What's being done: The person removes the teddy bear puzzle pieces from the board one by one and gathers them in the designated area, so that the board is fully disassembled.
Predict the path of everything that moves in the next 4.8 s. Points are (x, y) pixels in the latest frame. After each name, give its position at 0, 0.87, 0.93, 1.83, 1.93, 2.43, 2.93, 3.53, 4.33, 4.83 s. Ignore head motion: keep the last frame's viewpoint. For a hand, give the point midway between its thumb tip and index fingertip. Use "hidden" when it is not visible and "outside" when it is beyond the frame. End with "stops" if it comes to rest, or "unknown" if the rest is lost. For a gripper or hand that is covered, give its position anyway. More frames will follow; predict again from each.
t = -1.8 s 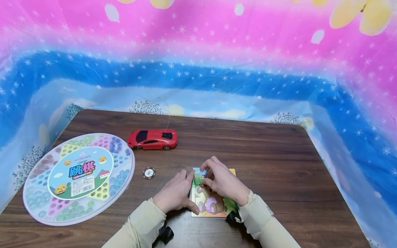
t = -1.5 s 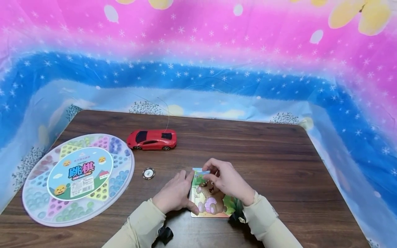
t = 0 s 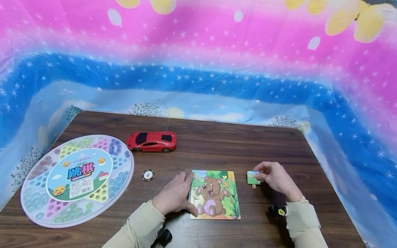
right hand: (248, 172) (247, 171) (247, 171) (247, 172) (247, 171) (247, 171) (246, 172) (246, 170) (230, 172) (218, 177)

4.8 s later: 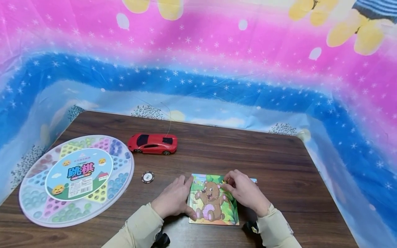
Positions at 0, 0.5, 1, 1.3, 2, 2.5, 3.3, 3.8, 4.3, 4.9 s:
right hand: (217, 182) (214, 183) (212, 183) (212, 183) (210, 184) (211, 185) (209, 182) (208, 183) stops

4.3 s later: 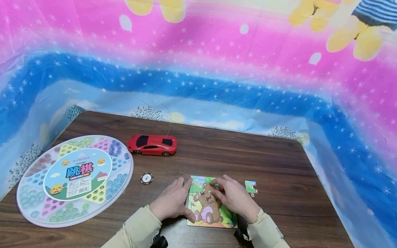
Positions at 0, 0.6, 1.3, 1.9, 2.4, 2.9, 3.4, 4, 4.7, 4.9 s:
puzzle piece with brown bear head: (211, 185) (211, 185) (211, 185) (211, 185) (211, 186) (211, 185) (212, 184) (212, 184) (212, 186) (221, 182)
right hand: (206, 185) (204, 184) (204, 185) (204, 185) (204, 184) (204, 183) (205, 182) (206, 183) (209, 184) (218, 181)

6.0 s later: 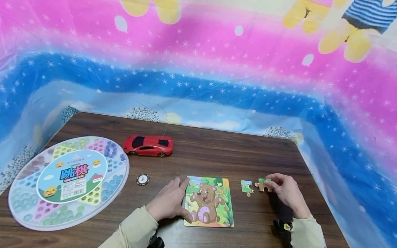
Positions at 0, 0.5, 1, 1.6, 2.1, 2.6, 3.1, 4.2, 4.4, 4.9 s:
right hand: (258, 177) (257, 179) (257, 179) (257, 179) (257, 180) (251, 174) (233, 177) (217, 186) stops

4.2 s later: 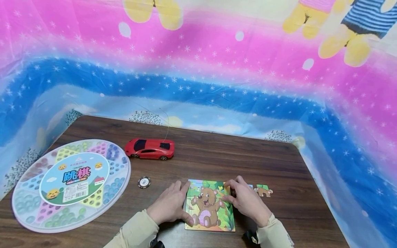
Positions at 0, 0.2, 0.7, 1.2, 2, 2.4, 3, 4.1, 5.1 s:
green corner puzzle piece with yellow butterfly: (223, 189) (223, 189) (223, 189) (223, 189) (223, 189) (223, 188) (224, 189) (275, 178) (280, 191)
right hand: (218, 189) (218, 190) (218, 190) (218, 190) (219, 188) (219, 189) (220, 191) (269, 171) (273, 181)

